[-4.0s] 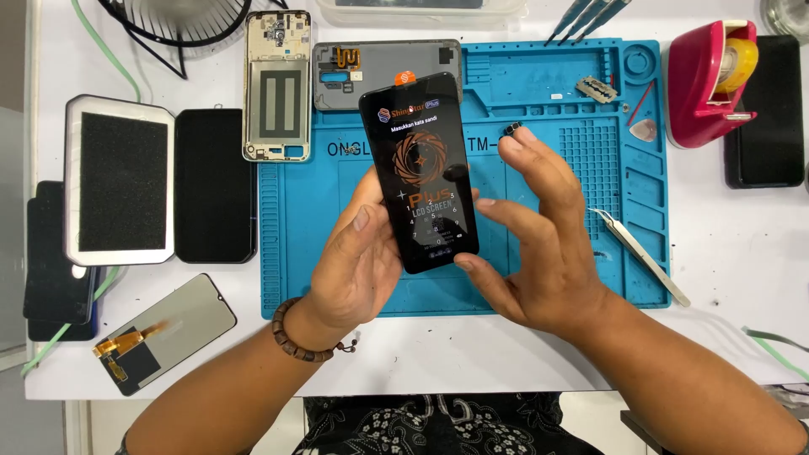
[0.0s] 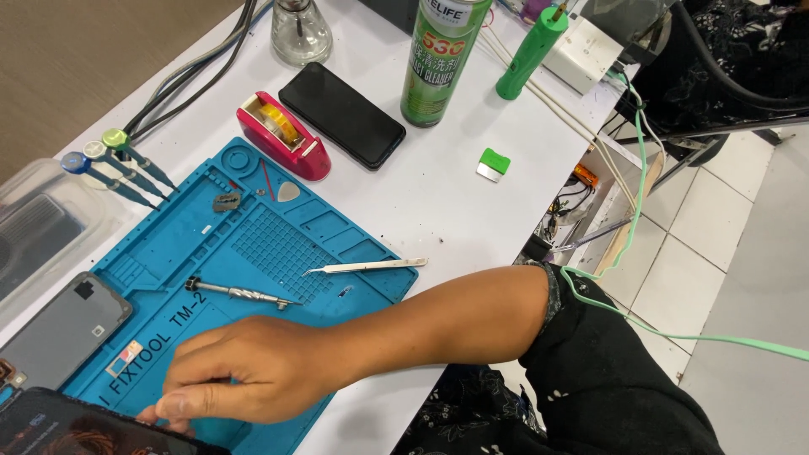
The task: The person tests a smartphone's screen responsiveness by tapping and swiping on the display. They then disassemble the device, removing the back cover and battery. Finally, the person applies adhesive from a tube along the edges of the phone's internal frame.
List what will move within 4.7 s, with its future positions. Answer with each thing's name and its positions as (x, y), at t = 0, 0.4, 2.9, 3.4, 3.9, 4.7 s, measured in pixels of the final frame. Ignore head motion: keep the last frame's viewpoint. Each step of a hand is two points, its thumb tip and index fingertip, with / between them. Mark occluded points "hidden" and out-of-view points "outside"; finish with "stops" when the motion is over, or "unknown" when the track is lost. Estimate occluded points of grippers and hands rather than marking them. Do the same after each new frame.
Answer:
right hand: (178, 398)/(179, 426) (191, 425)/outside (192, 388)/(172, 408) (193, 417)/(169, 440) (185, 373)/(160, 374) (177, 408)/(144, 405)

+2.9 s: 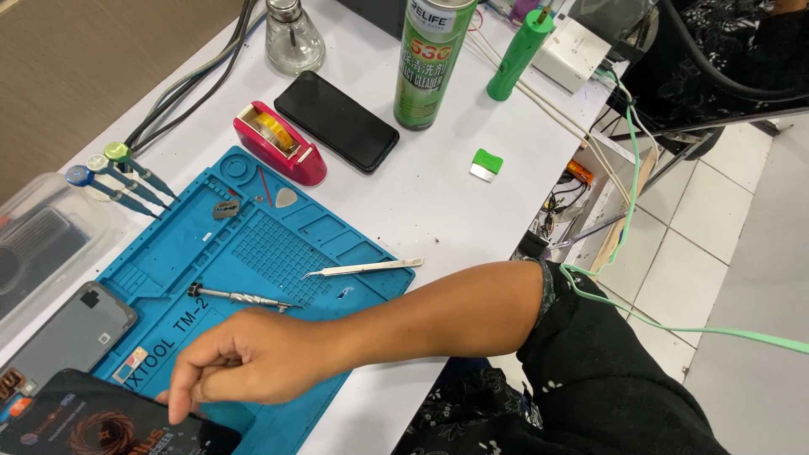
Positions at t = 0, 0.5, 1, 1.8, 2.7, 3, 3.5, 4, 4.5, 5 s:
smartphone with printed screen film: hidden hidden (105, 443) (101, 450) outside outside outside outside outside (136, 451)
right hand: (191, 390)/(172, 408) (193, 416)/(169, 439) (184, 375)/(161, 376) (178, 410)/(147, 409) outside outside/(107, 448) (177, 418)/(123, 403) (168, 424)/(112, 411) (171, 422)/(110, 412) (166, 435)/(110, 397)

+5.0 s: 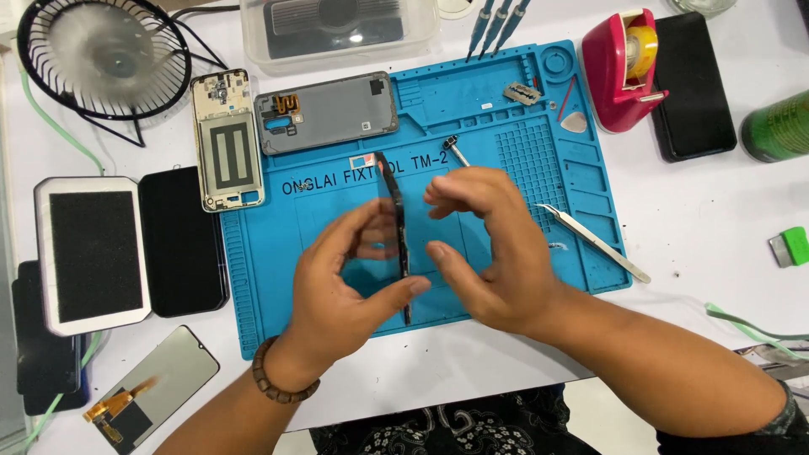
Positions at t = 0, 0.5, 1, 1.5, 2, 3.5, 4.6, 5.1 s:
smartphone with printed screen film: (398, 235) (369, 226) (393, 207) (368, 248) (379, 227) (378, 211) (366, 225) (372, 222)
left hand: (426, 285)/(391, 204) (406, 273)/(355, 187) (361, 243)/(344, 189) (297, 210)/(284, 177) (373, 241)/(316, 174) (365, 267)/(313, 167) (379, 249)/(313, 176) (355, 252)/(313, 176)
right hand: (430, 244)/(434, 182) (415, 262)/(363, 214) (435, 229)/(391, 193) (412, 270)/(370, 246) (431, 244)/(378, 223) (428, 262)/(388, 196) (423, 288)/(384, 208) (421, 282)/(389, 205)

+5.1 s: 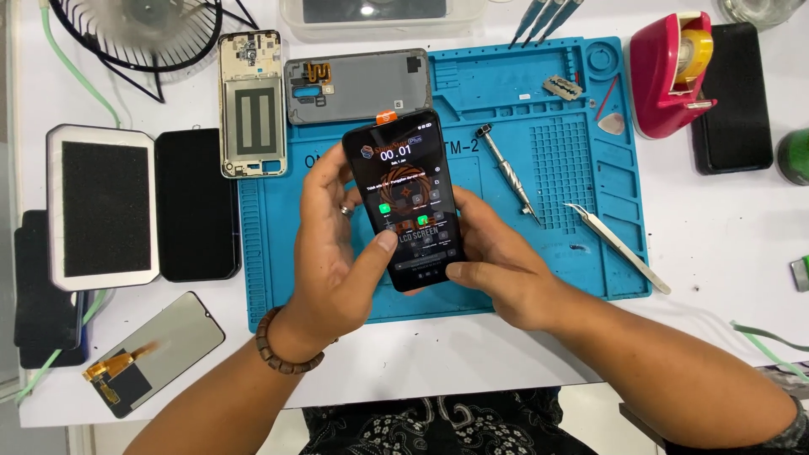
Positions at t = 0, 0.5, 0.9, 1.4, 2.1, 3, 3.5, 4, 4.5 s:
left hand: (387, 231)/(351, 147) (375, 212)/(359, 146) (385, 218)/(355, 151) (407, 245)/(353, 141) (427, 262)/(346, 133) (426, 255)/(351, 139) (390, 225)/(348, 144) (393, 234)/(349, 142) (394, 232)/(349, 138)
right hand: (448, 270)/(420, 188) (447, 270)/(417, 191) (447, 266)/(427, 183) (454, 266)/(430, 180) (446, 278)/(430, 178) (445, 278)/(434, 175) (442, 279)/(428, 180) (432, 280)/(431, 176) (433, 284)/(427, 179)

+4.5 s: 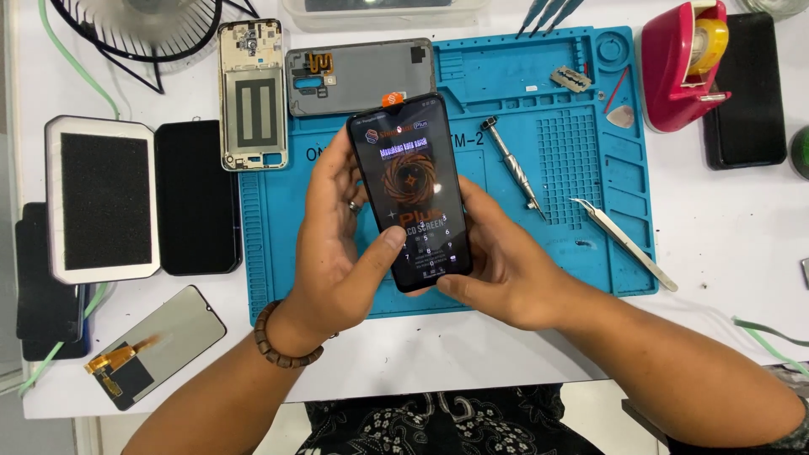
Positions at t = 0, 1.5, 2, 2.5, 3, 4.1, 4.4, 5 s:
smartphone with printed screen film: (410, 193) (413, 191) (420, 188) (420, 198) (427, 205) (425, 199) stops
left hand: (396, 227)/(351, 130) (398, 235)/(351, 132) (407, 242)/(355, 138) (419, 237)/(363, 150) (427, 247)/(368, 165) (427, 247)/(366, 157) (426, 247)/(368, 155) (423, 246)/(364, 149)
right hand: (435, 280)/(430, 173) (437, 276)/(431, 167) (440, 253)/(433, 173) (438, 249)/(424, 200) (438, 238)/(426, 216) (437, 244)/(425, 208) (444, 239)/(424, 206) (441, 248)/(424, 202)

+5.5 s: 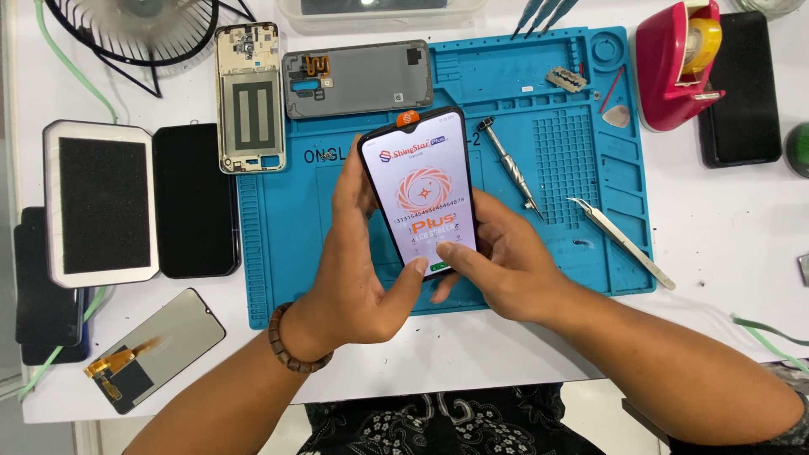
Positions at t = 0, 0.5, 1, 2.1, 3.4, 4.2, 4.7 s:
smartphone with printed screen film: (418, 195) (419, 192) (419, 192) (419, 191) (428, 224) (388, 204) (406, 216)
left hand: (427, 255)/(363, 147) (424, 252)/(359, 144) (428, 257)/(358, 141) (425, 249)/(358, 141) (396, 250)/(417, 162) (393, 258)/(388, 147) (403, 271)/(408, 162)
right hand: (438, 247)/(424, 202) (449, 247)/(424, 201) (434, 263)/(425, 201) (435, 255)/(424, 200) (504, 207)/(419, 199) (514, 260)/(475, 176) (469, 304)/(425, 214)

